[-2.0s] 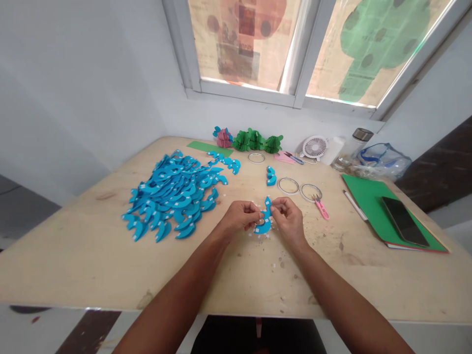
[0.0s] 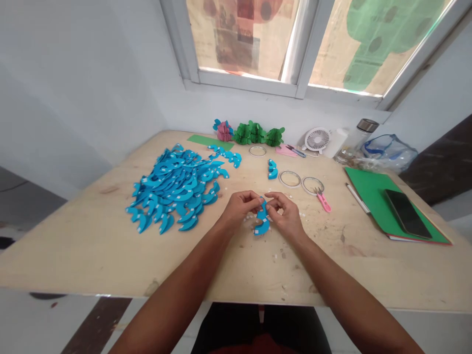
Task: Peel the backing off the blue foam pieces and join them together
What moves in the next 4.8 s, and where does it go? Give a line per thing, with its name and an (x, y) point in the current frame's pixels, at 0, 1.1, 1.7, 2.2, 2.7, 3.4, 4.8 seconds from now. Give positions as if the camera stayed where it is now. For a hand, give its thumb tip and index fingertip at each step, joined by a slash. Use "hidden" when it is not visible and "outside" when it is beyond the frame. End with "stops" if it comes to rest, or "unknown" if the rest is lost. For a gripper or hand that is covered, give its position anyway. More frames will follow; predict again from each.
wavy chain of blue foam pieces: (263, 216) (271, 207) (271, 204) (265, 199) (265, 198) (274, 191) (274, 189)
left hand: (265, 200)/(262, 206) (271, 211)/(270, 201) (269, 206)/(268, 198) (264, 199)/(263, 195) (263, 198)/(261, 194) (272, 209)/(272, 199) (273, 206)/(272, 199)
right hand: (267, 208)/(265, 197) (275, 198)/(274, 203) (274, 199)/(272, 205) (269, 202)/(266, 208) (268, 203)/(266, 208) (279, 195)/(275, 203) (273, 198)/(274, 204)

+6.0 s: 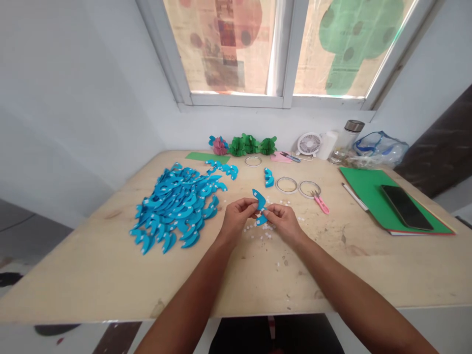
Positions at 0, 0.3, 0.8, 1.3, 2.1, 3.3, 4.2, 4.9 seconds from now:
wavy chain of blue foam pieces: (260, 207) (264, 215) (271, 210) (274, 206) (275, 205) (263, 220) stops
left hand: (260, 205)/(259, 204) (263, 212)/(264, 213) (266, 215)/(261, 222) (257, 216)/(256, 223) (258, 216)/(257, 219) (260, 208)/(264, 207) stops
right hand: (263, 212)/(262, 217) (266, 208)/(264, 210) (274, 202)/(273, 204) (279, 200)/(277, 201) (279, 199)/(277, 200) (266, 212)/(263, 214) stops

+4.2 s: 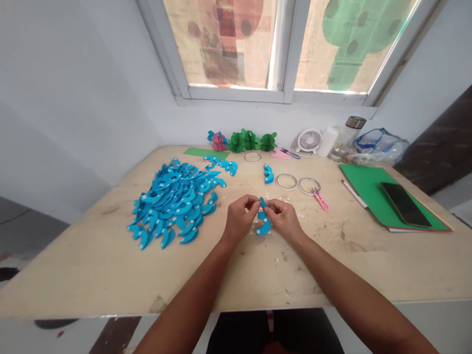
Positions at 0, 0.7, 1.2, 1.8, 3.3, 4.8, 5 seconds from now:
wavy chain of blue foam pieces: (263, 216) (264, 217) (263, 220) (267, 212) (262, 202) stops

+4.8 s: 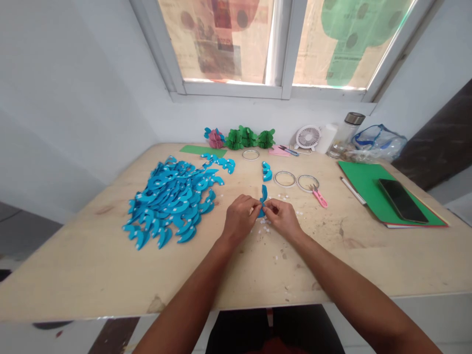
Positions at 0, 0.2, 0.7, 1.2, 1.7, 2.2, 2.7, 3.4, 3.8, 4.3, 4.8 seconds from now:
wavy chain of blue foam pieces: (263, 202) (263, 201) (264, 199) (261, 199) (266, 194) stops
right hand: (265, 211)/(262, 212) (264, 210)/(262, 212) (265, 210)/(262, 211) (264, 209)/(261, 211) (269, 200)/(268, 204) (269, 200)/(268, 204) (266, 203)/(267, 208) (267, 203)/(269, 208) (267, 203)/(269, 209) (267, 206)/(270, 212) (266, 206)/(270, 213)

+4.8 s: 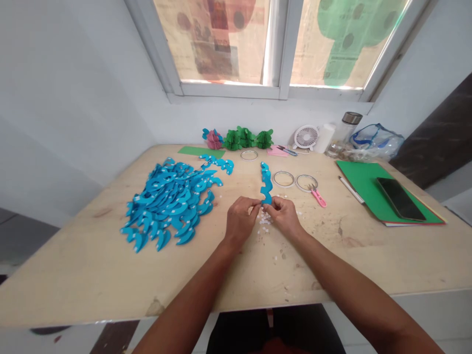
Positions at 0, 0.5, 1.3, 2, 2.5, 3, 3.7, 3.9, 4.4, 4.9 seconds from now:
wavy chain of blue foam pieces: (266, 192) (267, 191) (268, 191) (269, 191) (269, 190) (269, 190) (271, 189) (270, 190) (258, 197) (259, 199)
left hand: (258, 206)/(262, 205) (258, 205)/(262, 203) (258, 206)/(260, 205) (259, 206)/(262, 203) (259, 208)/(262, 210) (258, 205)/(260, 204) (254, 210)/(257, 212) (255, 205)/(255, 210) (255, 199)/(256, 199) (252, 198)/(254, 197)
right hand: (265, 206)/(269, 213) (264, 205)/(267, 211) (265, 205)/(267, 211) (265, 204)/(267, 210) (266, 203)/(268, 210) (266, 203)/(267, 209) (267, 201)/(269, 208) (266, 202)/(269, 210) (257, 213)/(259, 219) (261, 209)/(260, 212)

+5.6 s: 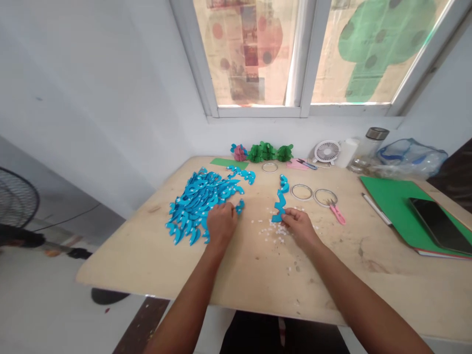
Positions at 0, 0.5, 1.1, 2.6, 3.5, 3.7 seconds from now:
blue foam crescent: hidden (278, 213) (279, 224) (274, 223) stops
blue foam crescent: hidden (267, 210) (260, 209) (240, 206) stops
left hand: (233, 211)/(233, 213) (273, 223)/(275, 227) (264, 231)/(267, 224) (274, 212)/(271, 215) stops

